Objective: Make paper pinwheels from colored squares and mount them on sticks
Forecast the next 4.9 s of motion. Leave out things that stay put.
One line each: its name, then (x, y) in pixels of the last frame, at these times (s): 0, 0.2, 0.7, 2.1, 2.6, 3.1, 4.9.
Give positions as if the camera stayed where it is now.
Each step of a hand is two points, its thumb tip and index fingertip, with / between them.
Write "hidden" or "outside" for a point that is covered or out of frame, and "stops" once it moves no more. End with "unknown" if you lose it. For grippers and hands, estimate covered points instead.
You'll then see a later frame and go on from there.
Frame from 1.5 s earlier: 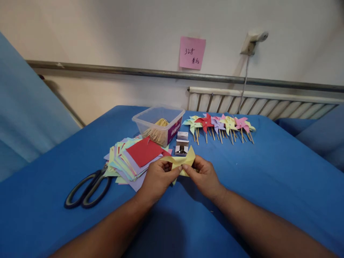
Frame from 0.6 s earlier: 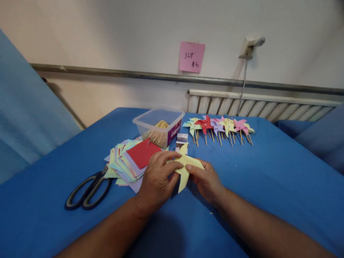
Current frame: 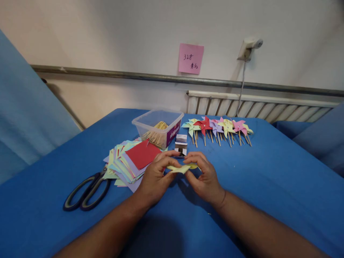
yellow paper pinwheel: (183, 168) (182, 169) (184, 160) (184, 180) (185, 181) hidden hidden
left hand: (179, 170)/(181, 169) (179, 169)/(181, 168) (176, 163)/(170, 153) (185, 179)/(184, 180) (184, 182)/(185, 182) unknown
right hand: (188, 171)/(184, 164) (188, 171)/(183, 170) (192, 166)/(187, 164) (155, 125)/(156, 123) unknown

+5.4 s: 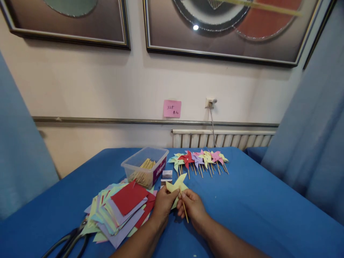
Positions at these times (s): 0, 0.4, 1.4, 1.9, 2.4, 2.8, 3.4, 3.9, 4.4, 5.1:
thin wooden stick: (184, 208) (186, 209) (186, 209) (186, 210) (186, 210) (186, 210) (188, 211) (187, 210) (187, 211) (185, 196)

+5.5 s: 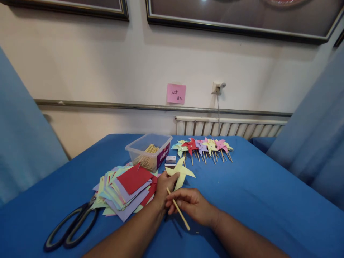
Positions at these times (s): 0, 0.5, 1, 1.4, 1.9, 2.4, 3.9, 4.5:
thin wooden stick: (178, 209) (191, 190) (190, 191) (190, 191) (190, 191) (190, 191) hidden hidden
right hand: (175, 202)/(168, 202) (185, 175)/(187, 179) (184, 176)/(186, 182) (184, 176)/(186, 182) stops

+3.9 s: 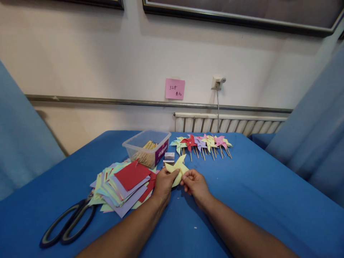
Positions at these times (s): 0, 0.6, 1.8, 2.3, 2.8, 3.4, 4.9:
right hand: (181, 175)/(185, 178) (181, 176)/(184, 178) (180, 175)/(184, 179) (182, 173)/(185, 178) (188, 169)/(187, 174) (185, 175)/(181, 174) (183, 174)/(181, 171)

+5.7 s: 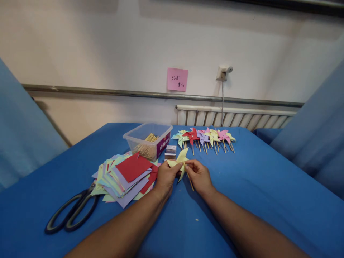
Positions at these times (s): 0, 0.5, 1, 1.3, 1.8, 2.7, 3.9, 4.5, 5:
right hand: (185, 167)/(184, 164) (185, 167)/(184, 164) (185, 166)/(184, 164) (185, 166)/(184, 164) (185, 167)/(185, 165) (185, 168)/(184, 165) (185, 167)/(184, 170) stops

